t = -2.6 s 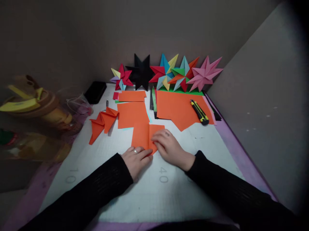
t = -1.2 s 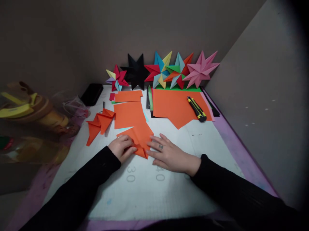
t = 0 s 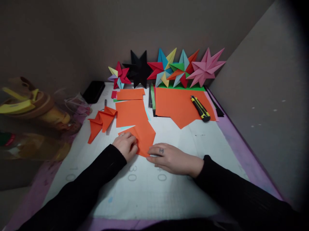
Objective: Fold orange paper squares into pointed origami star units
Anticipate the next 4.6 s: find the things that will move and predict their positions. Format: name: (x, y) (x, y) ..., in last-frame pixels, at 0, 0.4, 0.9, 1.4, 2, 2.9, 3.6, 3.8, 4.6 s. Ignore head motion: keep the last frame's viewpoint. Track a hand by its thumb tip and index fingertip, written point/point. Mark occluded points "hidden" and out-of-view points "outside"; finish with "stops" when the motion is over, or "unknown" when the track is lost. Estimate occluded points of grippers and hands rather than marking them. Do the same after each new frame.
left hand: (136, 144)/(135, 146) (136, 144)/(135, 147) (136, 143)/(135, 145) (136, 144)/(135, 145) (136, 144)/(135, 139) (138, 155)/(142, 149) (131, 144)/(131, 141) (131, 143)/(132, 141) (145, 169)/(146, 152)
right hand: (155, 163)/(147, 161) (156, 164)/(148, 164) (157, 165)/(147, 165) (155, 170)/(145, 165) (151, 178)/(149, 169) (151, 175)/(146, 164) (152, 171)/(144, 156) (152, 172)/(143, 155) (149, 177)/(143, 157)

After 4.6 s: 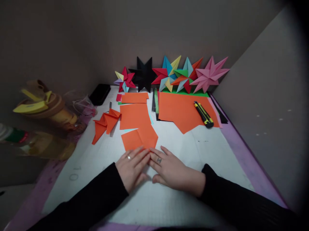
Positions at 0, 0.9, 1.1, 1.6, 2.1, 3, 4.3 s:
orange paper square with creases: (142, 139) (142, 142) (141, 141) (141, 141) (144, 141) (146, 153) (154, 136)
left hand: (147, 172)/(148, 155) (134, 170)/(128, 149) (149, 183)/(146, 156) (138, 175)/(134, 152) (139, 149)/(137, 144) (141, 147)/(139, 147) (149, 149)/(147, 151)
right hand: (151, 180)/(145, 160) (154, 175)/(148, 163) (155, 174)/(148, 162) (155, 173)/(149, 163) (159, 155)/(153, 145) (165, 146)/(162, 146) (151, 157)/(151, 158)

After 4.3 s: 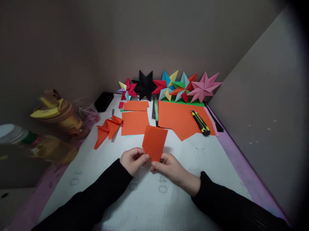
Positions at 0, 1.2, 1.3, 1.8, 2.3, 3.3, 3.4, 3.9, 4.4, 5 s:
orange paper square with creases: (154, 142) (159, 152) (159, 152) (147, 143) (152, 142) (155, 146) (154, 145) (148, 143) (147, 141) (154, 147)
left hand: (149, 155)/(147, 156) (151, 157)/(147, 161) (150, 156)/(145, 160) (140, 145)/(135, 151) (151, 156)/(145, 160) (153, 159)/(146, 164) (152, 158)/(145, 163) (148, 155)/(142, 161) (148, 153)/(143, 159) (152, 160)/(145, 164)
right hand: (151, 163)/(151, 164) (152, 164)/(151, 165) (152, 164)/(152, 165) (152, 163)/(157, 168) (152, 161)/(153, 163) (151, 163)/(156, 167) (151, 161)/(155, 164) (155, 154)/(159, 162) (158, 153)/(160, 164) (155, 158)/(156, 162)

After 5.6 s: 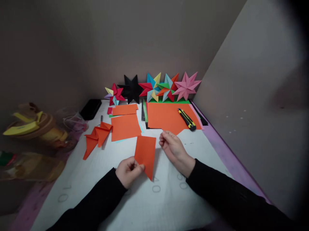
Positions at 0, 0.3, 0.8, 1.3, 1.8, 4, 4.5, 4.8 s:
orange paper square with creases: (146, 153) (147, 153) (143, 150) (142, 153) (138, 158) (130, 146) stops
left hand: (144, 165)/(136, 170) (145, 166)/(137, 172) (142, 162)/(135, 169) (130, 153)/(130, 160) (124, 147)/(122, 154) (130, 154)/(131, 151) (130, 154)/(129, 152) (130, 153)/(129, 149)
right hand: (162, 135)/(162, 138) (145, 163)/(144, 160) (156, 146)/(153, 146) (144, 170)/(148, 174) (145, 173)/(152, 175) unknown

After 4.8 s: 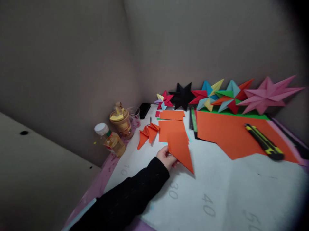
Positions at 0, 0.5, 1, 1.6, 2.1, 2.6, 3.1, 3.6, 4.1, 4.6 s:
orange paper square with creases: (180, 147) (175, 145) (187, 136) (187, 170) (188, 171) (182, 162) (187, 163) (185, 162) (186, 150) (193, 150)
left hand: (181, 156)/(177, 151) (181, 153)/(176, 150) (178, 149)/(170, 142) (174, 164)/(180, 161) (179, 173)/(184, 174) (175, 164)/(167, 171) (179, 163)/(179, 159) (181, 164)/(181, 156) (178, 158)/(178, 164) (187, 150)/(187, 140)

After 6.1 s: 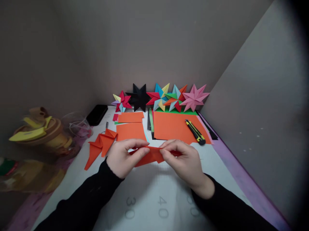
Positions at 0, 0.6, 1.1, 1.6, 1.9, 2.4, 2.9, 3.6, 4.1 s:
orange paper square with creases: (152, 155) (151, 155) (152, 155) (149, 156) (148, 155) (162, 171) (140, 153) (152, 165) (163, 141)
left hand: (147, 148)/(148, 145) (147, 148)/(147, 147) (148, 149)/(149, 150) (149, 149)/(148, 154) (148, 146)/(147, 152) (155, 153)/(150, 158) (127, 129)/(125, 133) (140, 138)/(139, 139) (148, 146)/(147, 153)
right hand: (163, 151)/(164, 156) (163, 150)/(164, 154) (161, 151)/(160, 150) (170, 144)/(173, 138) (170, 142)/(168, 134) (157, 151)/(162, 158) (156, 154)/(159, 160) (156, 152)/(158, 158) (177, 134)/(178, 141)

